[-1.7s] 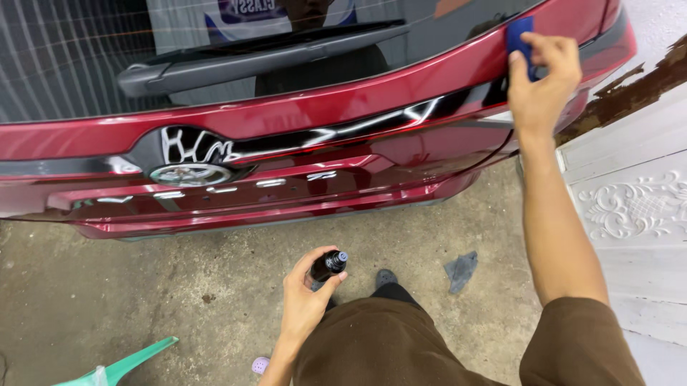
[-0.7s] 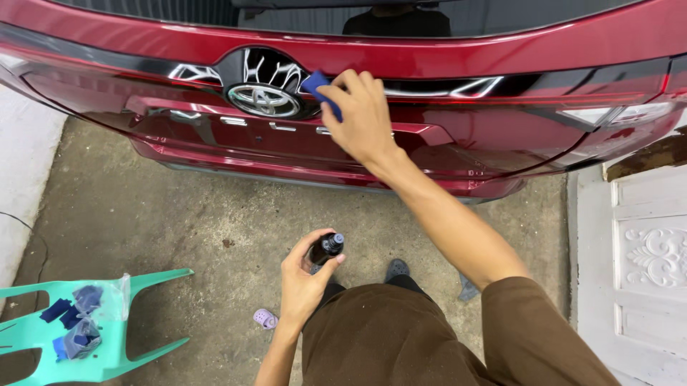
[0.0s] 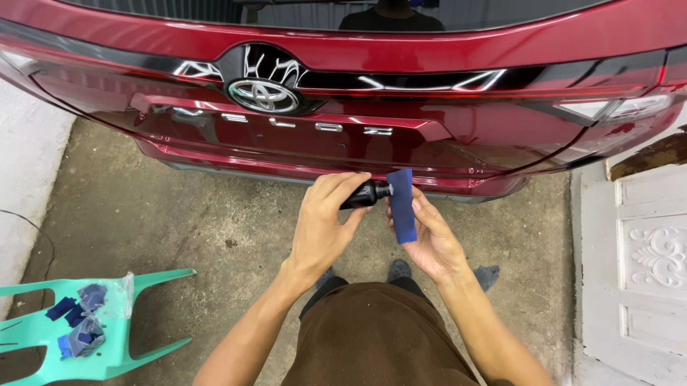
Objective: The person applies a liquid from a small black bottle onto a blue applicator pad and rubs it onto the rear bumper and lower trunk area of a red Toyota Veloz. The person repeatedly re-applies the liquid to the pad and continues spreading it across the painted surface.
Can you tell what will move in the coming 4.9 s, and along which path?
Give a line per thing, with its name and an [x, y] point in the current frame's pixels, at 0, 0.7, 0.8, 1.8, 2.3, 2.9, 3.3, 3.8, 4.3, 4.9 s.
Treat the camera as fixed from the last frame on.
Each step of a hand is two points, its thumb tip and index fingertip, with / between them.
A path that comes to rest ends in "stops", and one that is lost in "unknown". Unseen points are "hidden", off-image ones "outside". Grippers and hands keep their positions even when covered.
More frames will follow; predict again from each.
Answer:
small black bottle: [361, 194] [381, 211] [390, 218] [361, 237] [357, 256] [386, 260] [428, 238] [470, 209] [485, 206] [485, 231]
blue applicator pad: [403, 206] [448, 239] [453, 243] [413, 247] [395, 270] [432, 266] [474, 238] [490, 227] [494, 225] [491, 216]
left hand: [367, 208]/[365, 174] [413, 238]/[421, 192] [423, 246]/[431, 206] [395, 261]/[394, 220] [389, 265]/[387, 255] [420, 264]/[418, 251] [445, 239]/[443, 211] [454, 221]/[477, 188] [472, 217]/[496, 183] [478, 240]/[495, 211]
right hand: [413, 201]/[401, 185] [462, 226]/[430, 211] [466, 227]/[434, 214] [417, 264]/[425, 240] [408, 277]/[417, 257] [445, 259]/[432, 244] [489, 233]/[470, 220] [507, 220]/[493, 207] [511, 219]/[496, 206] [504, 209]/[491, 199]

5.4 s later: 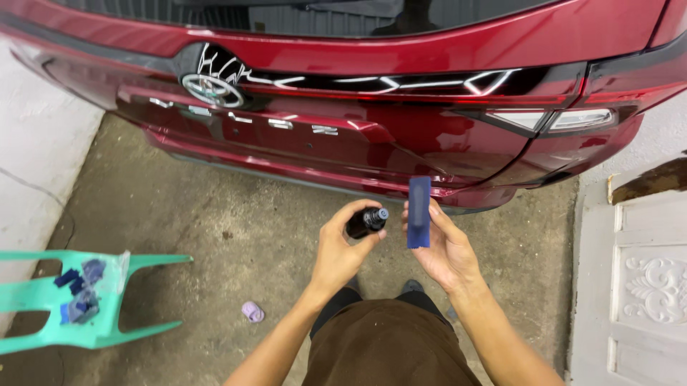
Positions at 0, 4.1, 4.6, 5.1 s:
small black bottle: [365, 222] [372, 216] [375, 217] [383, 218]
blue applicator pad: [419, 212] [497, 151] [532, 144] [563, 139]
left hand: [383, 235]/[378, 206] [379, 224]/[380, 209] [382, 225]/[384, 211] [390, 226]/[392, 211]
right hand: [432, 209]/[420, 194] [475, 137]/[479, 134] unknown

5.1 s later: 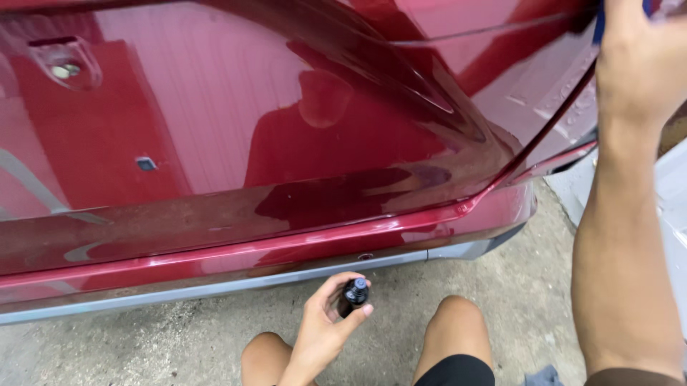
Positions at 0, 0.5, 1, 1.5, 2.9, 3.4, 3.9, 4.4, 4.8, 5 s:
small black bottle: [352, 297] [355, 253] [323, 250] [316, 256] [354, 251] [359, 252] [378, 257] [380, 256] [383, 255] [387, 257]
blue applicator pad: [601, 21] [393, 5] outside outside [454, 63] [486, 54] [509, 156] [511, 146] [540, 63] [508, 164]
left hand: [370, 309]/[364, 279] [375, 271]/[367, 232] [345, 266]/[333, 229] [336, 270]/[327, 233] [374, 266]/[362, 229] [379, 267]/[368, 230] [397, 272]/[386, 237] [399, 270]/[388, 235] [402, 269]/[392, 235] [406, 271]/[395, 237]
right hand: outside outside outside outside [487, 69]/[458, 68] [509, 78]/[488, 80] [492, 167]/[476, 163] [484, 148]/[478, 150] [552, 106]/[541, 108] [492, 166]/[483, 165]

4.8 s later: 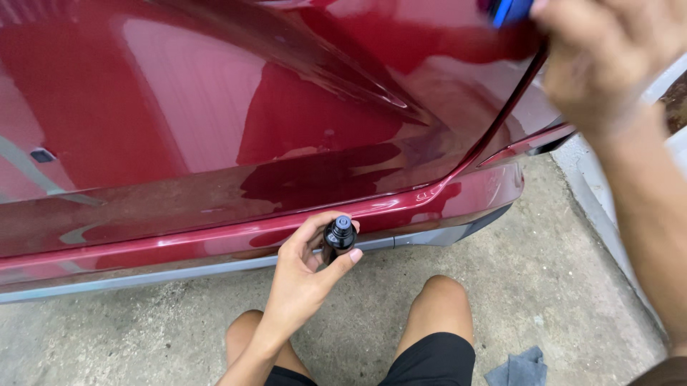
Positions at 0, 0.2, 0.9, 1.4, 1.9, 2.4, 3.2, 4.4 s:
small black bottle: [337, 239] [344, 241] [341, 247] [313, 246] [307, 250] [276, 259] [272, 250] [260, 280]
blue applicator pad: [517, 7] [482, 137] [470, 29] [427, 118] [396, 183] [372, 232] [316, 265] [284, 105]
left hand: [357, 254]/[349, 218] [362, 256]/[354, 220] [358, 265]/[350, 227] [331, 262]/[323, 226] [326, 265]/[319, 230] [298, 272]/[284, 238] [259, 268]/[270, 232] [281, 296]/[268, 257]
right hand: [531, 64]/[518, 67] [463, 139]/[453, 137] [474, 16]/[469, 3] unknown

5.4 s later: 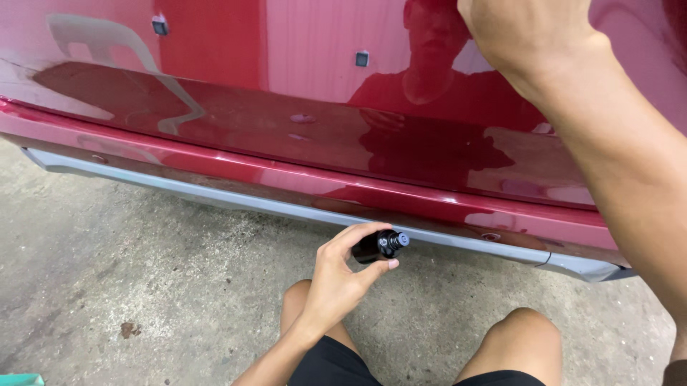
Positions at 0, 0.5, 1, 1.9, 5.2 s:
small black bottle: [377, 246] [388, 241] [401, 243] [422, 249] [372, 249]
left hand: [394, 263]/[390, 227] [406, 259]/[402, 222] [418, 263]/[416, 225] [437, 270]/[436, 234] [387, 268]/[383, 231]

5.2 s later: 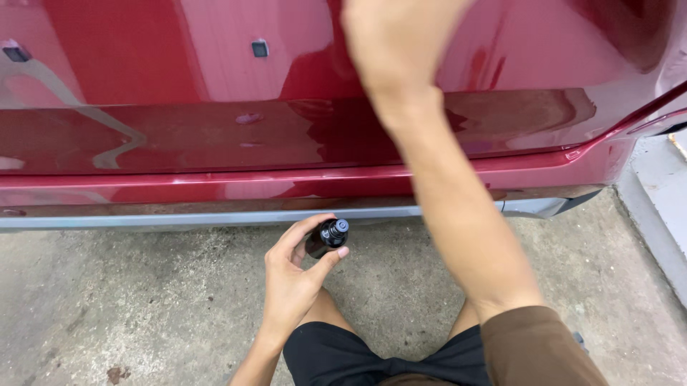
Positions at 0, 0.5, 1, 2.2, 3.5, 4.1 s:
small black bottle: [326, 237] [341, 230] [341, 234] [326, 246] [393, 232] [393, 233]
blue applicator pad: hidden [558, 47] [482, 92] [317, 148] [508, 124] [559, 84]
left hand: [345, 252]/[333, 217] [357, 247]/[348, 211] [357, 250]/[348, 215] [343, 262]/[332, 225] [408, 249]/[400, 213] [408, 250]/[399, 213]

